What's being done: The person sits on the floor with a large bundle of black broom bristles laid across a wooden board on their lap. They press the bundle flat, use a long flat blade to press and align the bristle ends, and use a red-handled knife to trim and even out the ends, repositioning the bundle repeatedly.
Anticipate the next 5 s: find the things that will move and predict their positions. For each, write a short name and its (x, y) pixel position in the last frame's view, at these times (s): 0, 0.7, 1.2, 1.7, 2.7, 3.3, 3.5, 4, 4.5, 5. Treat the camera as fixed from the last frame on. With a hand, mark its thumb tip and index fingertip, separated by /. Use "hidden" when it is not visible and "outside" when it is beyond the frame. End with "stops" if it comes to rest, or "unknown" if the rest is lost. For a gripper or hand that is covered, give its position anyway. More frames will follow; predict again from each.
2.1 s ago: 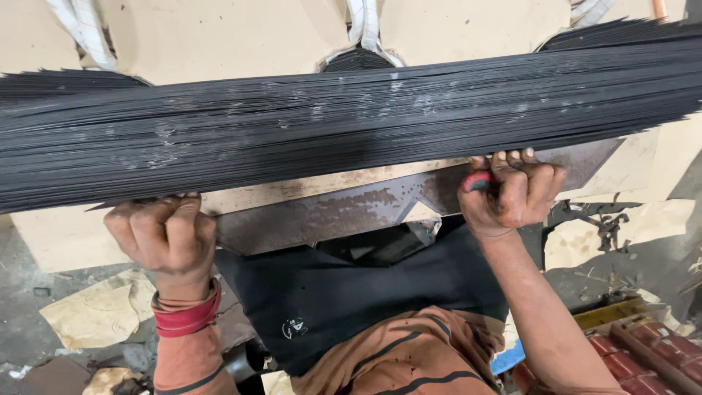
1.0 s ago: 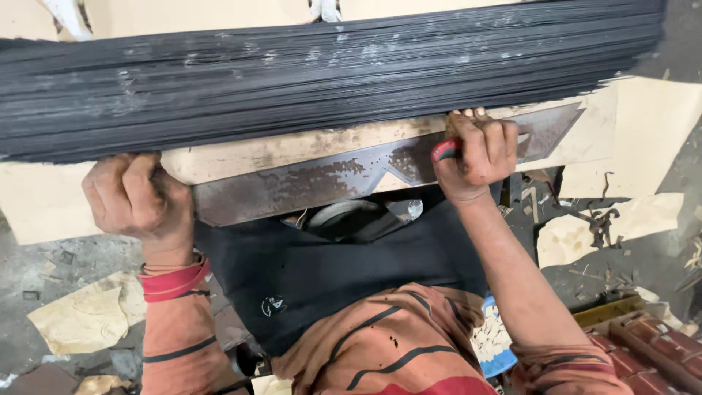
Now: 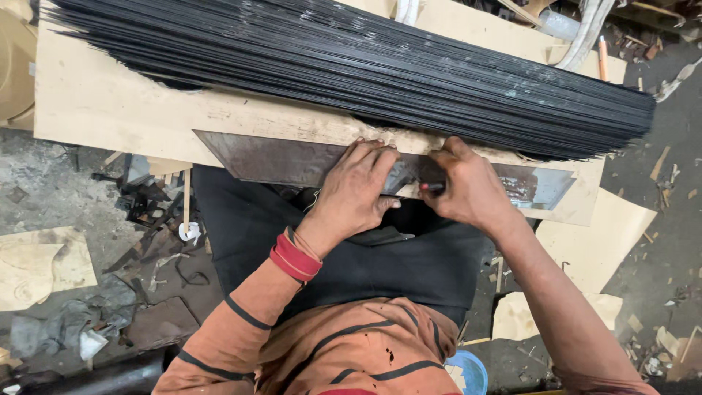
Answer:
red-handled knife: (434, 188) (438, 192) (416, 180) (396, 157) (361, 129) (395, 151) (396, 167) (407, 188) (420, 182) (419, 186)
long flat notched steel strip: (397, 168) (404, 163) (361, 153) (343, 123) (311, 109) (344, 129) (347, 136) (364, 161) (385, 164) (382, 166)
left hand: (391, 201)/(395, 156) (388, 204)/(409, 168) (183, 141)/(183, 122) (74, 47)/(74, 34) (26, 29)/(15, 25) (96, 47)/(96, 59) (109, 56)/(114, 67) (132, 87)/(115, 69) (120, 60)/(104, 49) (108, 58)/(100, 48)
right hand: (425, 191)/(428, 156) (432, 206)/(443, 177) (419, 180)/(413, 165) (392, 146)/(398, 148) (355, 129)/(357, 127) (397, 147)/(399, 147) (397, 163)/(396, 154) (411, 190)/(404, 173) (418, 185)/(413, 171) (417, 188)/(417, 175)

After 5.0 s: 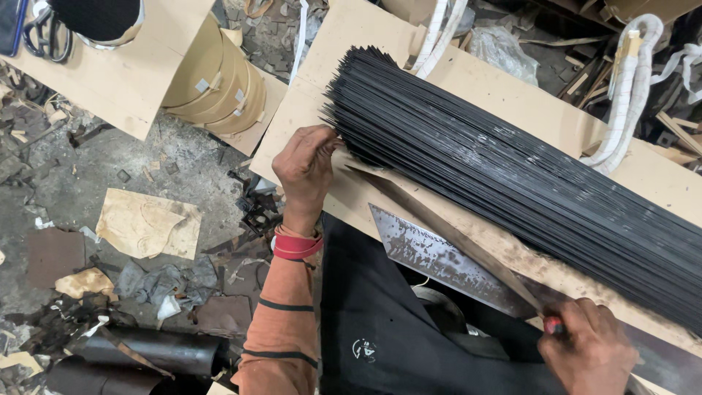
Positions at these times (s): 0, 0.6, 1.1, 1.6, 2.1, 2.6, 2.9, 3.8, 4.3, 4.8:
red-handled knife: (556, 326) (566, 326) (575, 315) (561, 290) (557, 285) (529, 269) (522, 263) (483, 253) (575, 349) (653, 331)
long flat notched steel strip: (511, 281) (517, 279) (521, 267) (522, 263) (519, 257) (500, 250) (493, 245) (466, 243) (475, 256) (508, 248)
left hand: (330, 136)/(332, 132) (328, 137)/(331, 126) (344, 127)/(340, 116) (361, 151)/(347, 140) (360, 147)/(348, 140) (354, 150)/(342, 142) (353, 147)/(341, 142) (325, 160)/(312, 147) (335, 168)/(323, 164) (317, 178)/(316, 173)
right hand: (551, 325)/(557, 313) (561, 314)/(556, 313) (563, 296)/(563, 297) (537, 289)/(553, 266) (526, 284)/(545, 273) (513, 271)/(529, 267) (510, 263)/(522, 258) (483, 262)/(489, 254) (555, 337)/(562, 326) (607, 319)/(624, 319)

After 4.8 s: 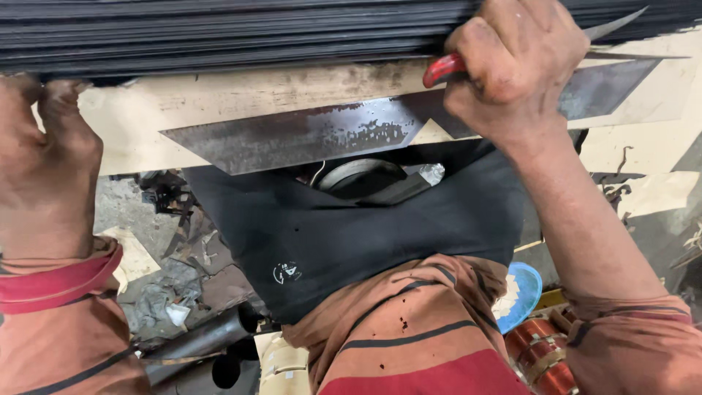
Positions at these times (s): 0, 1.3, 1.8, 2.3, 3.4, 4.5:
red-handled knife: (516, 55) (592, 253) (495, 117) (524, 92) (546, 121) (498, 104)
long flat notched steel strip: (329, 63) (351, 57) (374, 55) (396, 54) (369, 49) (381, 70)
left hand: (60, 126)/(56, 121) (340, 55)/(345, 52) unknown
right hand: (473, 74)/(480, 61) (505, 251)/(552, 239) (479, 132)/(524, 118) (505, 106)/(559, 85) (473, 82)/(506, 76) (497, 60)/(507, 69)

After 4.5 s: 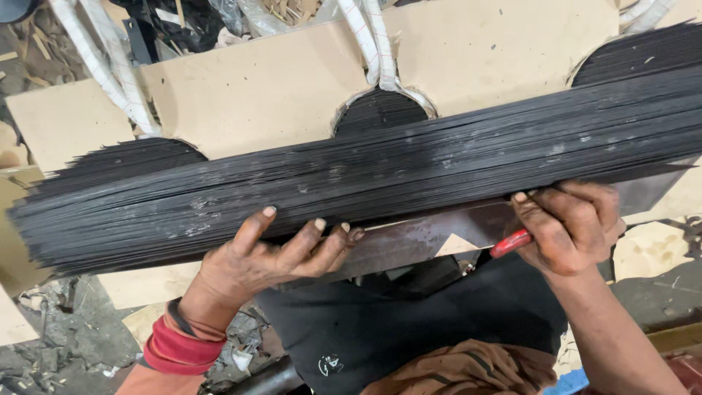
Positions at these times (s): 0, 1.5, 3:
red-handled knife: (520, 238) (531, 229) (599, 218)
left hand: (326, 247)/(349, 227) (337, 240)/(365, 223) (329, 208)/(364, 183)
right hand: (515, 195)/(524, 209) (526, 195)/(543, 204) (601, 204)/(614, 193)

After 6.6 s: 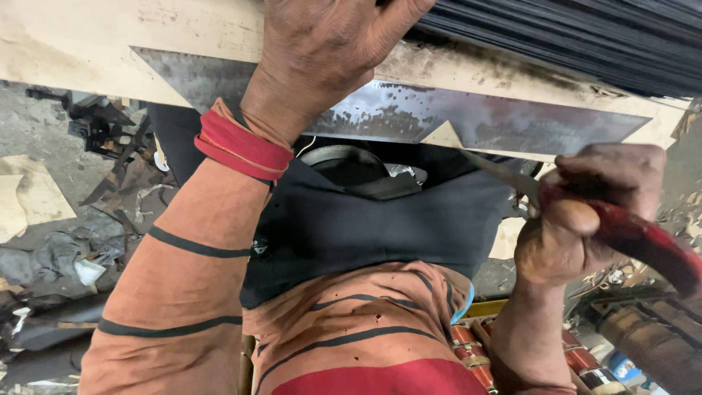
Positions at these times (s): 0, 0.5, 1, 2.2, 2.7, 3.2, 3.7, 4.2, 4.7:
red-handled knife: (587, 214) (516, 158) (546, 112) (496, 158) (525, 131) (530, 139) (534, 144) (550, 122) (550, 135)
long flat notched steel strip: hidden hidden hidden (422, 34) (429, 35) (433, 39) (409, 34) (420, 44) (428, 52)
right hand: (563, 217)/(576, 162) (470, 133)/(507, 122) (506, 110)/(535, 104) (456, 121)/(481, 129) (471, 100)/(508, 90) unknown

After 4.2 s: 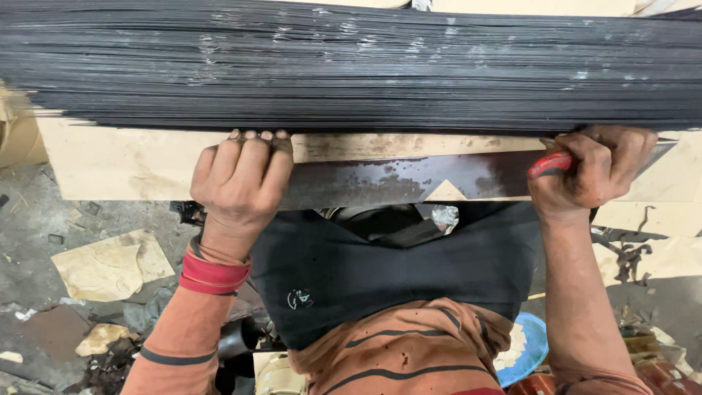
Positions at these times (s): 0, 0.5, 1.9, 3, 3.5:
red-handled knife: (555, 163) (558, 174) outside outside outside
long flat notched steel strip: (437, 173) (437, 173) (442, 175) (406, 182) (472, 144)
left hand: (273, 133)/(277, 141) (273, 138)/(278, 160) (424, 203)/(435, 167) (328, 175)/(327, 139) (385, 153)/(393, 143)
right hand: (561, 135)/(567, 144) (561, 138)/(571, 148) outside (536, 217)/(543, 197) outside

